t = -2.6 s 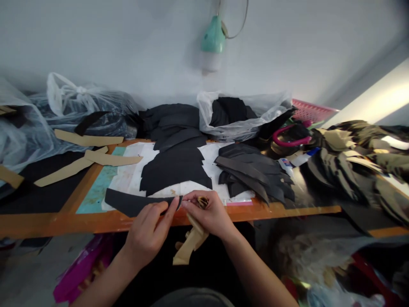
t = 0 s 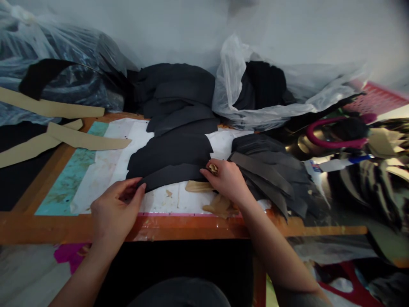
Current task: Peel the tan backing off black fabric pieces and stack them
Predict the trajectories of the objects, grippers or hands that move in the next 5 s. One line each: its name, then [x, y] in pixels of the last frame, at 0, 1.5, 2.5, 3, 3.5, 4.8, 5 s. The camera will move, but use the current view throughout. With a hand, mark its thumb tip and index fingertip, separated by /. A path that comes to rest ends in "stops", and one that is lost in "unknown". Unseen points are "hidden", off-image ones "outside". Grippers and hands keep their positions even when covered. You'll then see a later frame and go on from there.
bunch of tan backing strips: [216, 201] [198, 185] outside outside [234, 295] [200, 196] [200, 195]
black strip with tan backing: [174, 174] [258, 172] stops
black strip with tan backing: [86, 141] [86, 141] [166, 226] [171, 263] [110, 249] [172, 167] [172, 167]
left hand: [143, 184]/[139, 179] [121, 171]/[117, 150] [150, 233]/[175, 228] [151, 257]/[161, 267] [101, 208]/[105, 200] [149, 171]/[148, 164] [150, 171]/[149, 165]
right hand: [203, 170]/[207, 173] [217, 175]/[213, 175] [179, 252]/[184, 249] [199, 240]/[191, 239] [230, 226]/[229, 220] [206, 171]/[204, 174] [206, 171]/[204, 175]

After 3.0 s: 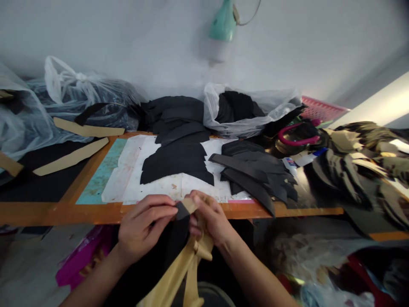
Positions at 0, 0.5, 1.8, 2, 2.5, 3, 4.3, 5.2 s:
bunch of tan backing strips: [184, 269] [224, 236] [199, 186] [199, 186] [198, 187] [198, 186] [233, 221] [269, 237]
black strip with tan backing: [179, 230] [130, 231] [176, 171] [176, 172] [177, 172] [176, 171] [200, 181] [248, 185]
black strip with tan backing: hidden [113, 148] [113, 148] [113, 148] [113, 148] [113, 148] [113, 148] [121, 152]
left hand: [167, 211]/[174, 210] [136, 181]/[138, 175] [159, 170]/[157, 166] [159, 170]/[158, 167] [160, 170]/[159, 167] [157, 173]/[149, 166] [181, 171]/[186, 168] [123, 158]/[121, 152]
right hand: [197, 194]/[192, 203] [218, 191]/[219, 193] [202, 167]/[201, 170] [202, 168]/[201, 171] [203, 169]/[202, 173] [202, 170]/[207, 175] [233, 191]/[235, 179] [268, 193]/[264, 193]

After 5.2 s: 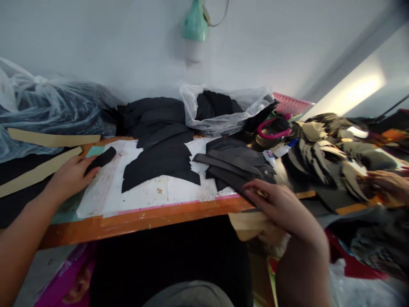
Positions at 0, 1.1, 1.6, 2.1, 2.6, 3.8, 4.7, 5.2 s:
bunch of tan backing strips: [252, 227] [177, 247] [197, 246] [217, 246] [191, 200] [189, 186] [190, 196] [185, 193]
black strip with tan backing: [99, 160] [151, 203] [154, 207] [107, 247] [161, 174] [162, 164] [161, 166] [157, 167]
left hand: [102, 166]/[100, 160] [143, 202]/[156, 187] [129, 211]/[130, 210] [134, 197]/[139, 188] [147, 191]/[142, 177] [140, 173]/[142, 170] [143, 187]/[139, 170] [134, 186]/[132, 173]
right hand: [249, 185]/[246, 186] [165, 209]/[176, 211] unknown

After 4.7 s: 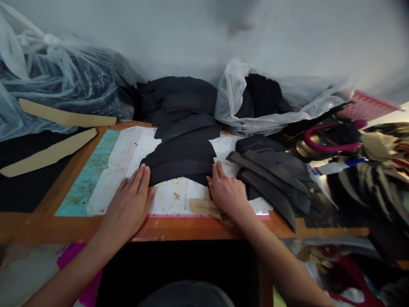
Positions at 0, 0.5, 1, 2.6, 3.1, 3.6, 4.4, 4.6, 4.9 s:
bunch of tan backing strips: [208, 207] [204, 203] hidden hidden outside hidden hidden hidden hidden
black strip with tan backing: [50, 154] [50, 154] [59, 150] [165, 208] [67, 213] [130, 220] [174, 171] [175, 167] [176, 168]
left hand: [157, 189]/[154, 167] [148, 187]/[147, 170] [82, 155]/[72, 145] [121, 225]/[115, 224] [31, 196]/[58, 184] [129, 215]/[118, 179] [144, 186]/[139, 174] [148, 177]/[145, 168] [151, 175]/[152, 170]

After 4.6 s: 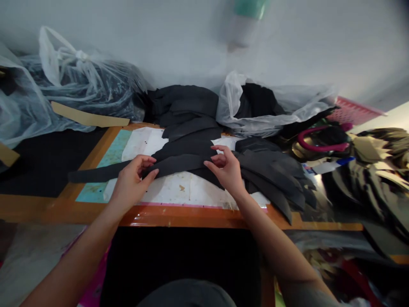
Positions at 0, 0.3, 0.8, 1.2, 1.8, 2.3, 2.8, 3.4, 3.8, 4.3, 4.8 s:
black strip with tan backing: [181, 163] [181, 163] [182, 163] [184, 164] [179, 165] [252, 160] hidden hidden hidden hidden hidden
black strip with tan backing: [102, 174] [102, 174] [102, 174] [102, 174] [102, 174] [121, 166] [154, 196] [176, 241] [185, 236] [188, 195] [173, 173]
single tan backing strip: hidden hidden hidden hidden hidden hidden hidden [193, 223] [204, 210] [237, 203] [202, 203]
left hand: [158, 169]/[155, 162] [159, 168]/[160, 165] [160, 169]/[161, 165] [163, 170]/[161, 164] [164, 177]/[164, 171] [127, 167]/[121, 153] [146, 202]/[156, 189] [170, 230]/[183, 230] [180, 220]/[197, 214] [144, 191]/[142, 188] [142, 176]/[138, 174]
right hand: [205, 161]/[211, 149] [204, 164]/[205, 152] [205, 164]/[205, 154] [204, 164]/[206, 160] [187, 168]/[191, 158] [258, 159]/[262, 167] [189, 198]/[188, 198] [186, 237]/[201, 234] [197, 219]/[210, 221] [248, 180]/[255, 184] [203, 185]/[203, 184]

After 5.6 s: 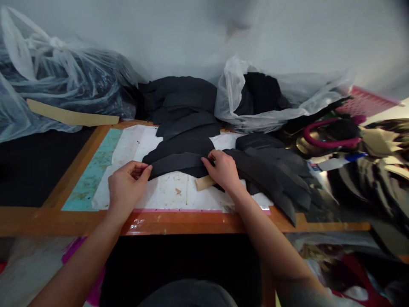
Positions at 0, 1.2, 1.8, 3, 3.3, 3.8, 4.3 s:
single tan backing strip: [204, 182] [204, 183] [192, 191] [284, 212] hidden hidden hidden
left hand: [150, 167]/[148, 167] [156, 169]/[145, 163] [167, 172]/[167, 156] [253, 186]/[263, 178] [258, 185]/[275, 159] [272, 192]/[277, 167] [264, 201]/[274, 166]
right hand: [204, 158]/[208, 162] [203, 159]/[209, 160] [187, 167]/[188, 147] [281, 198]/[291, 202] [222, 262]/[227, 234] [281, 200]/[290, 183] [276, 206]/[290, 168]

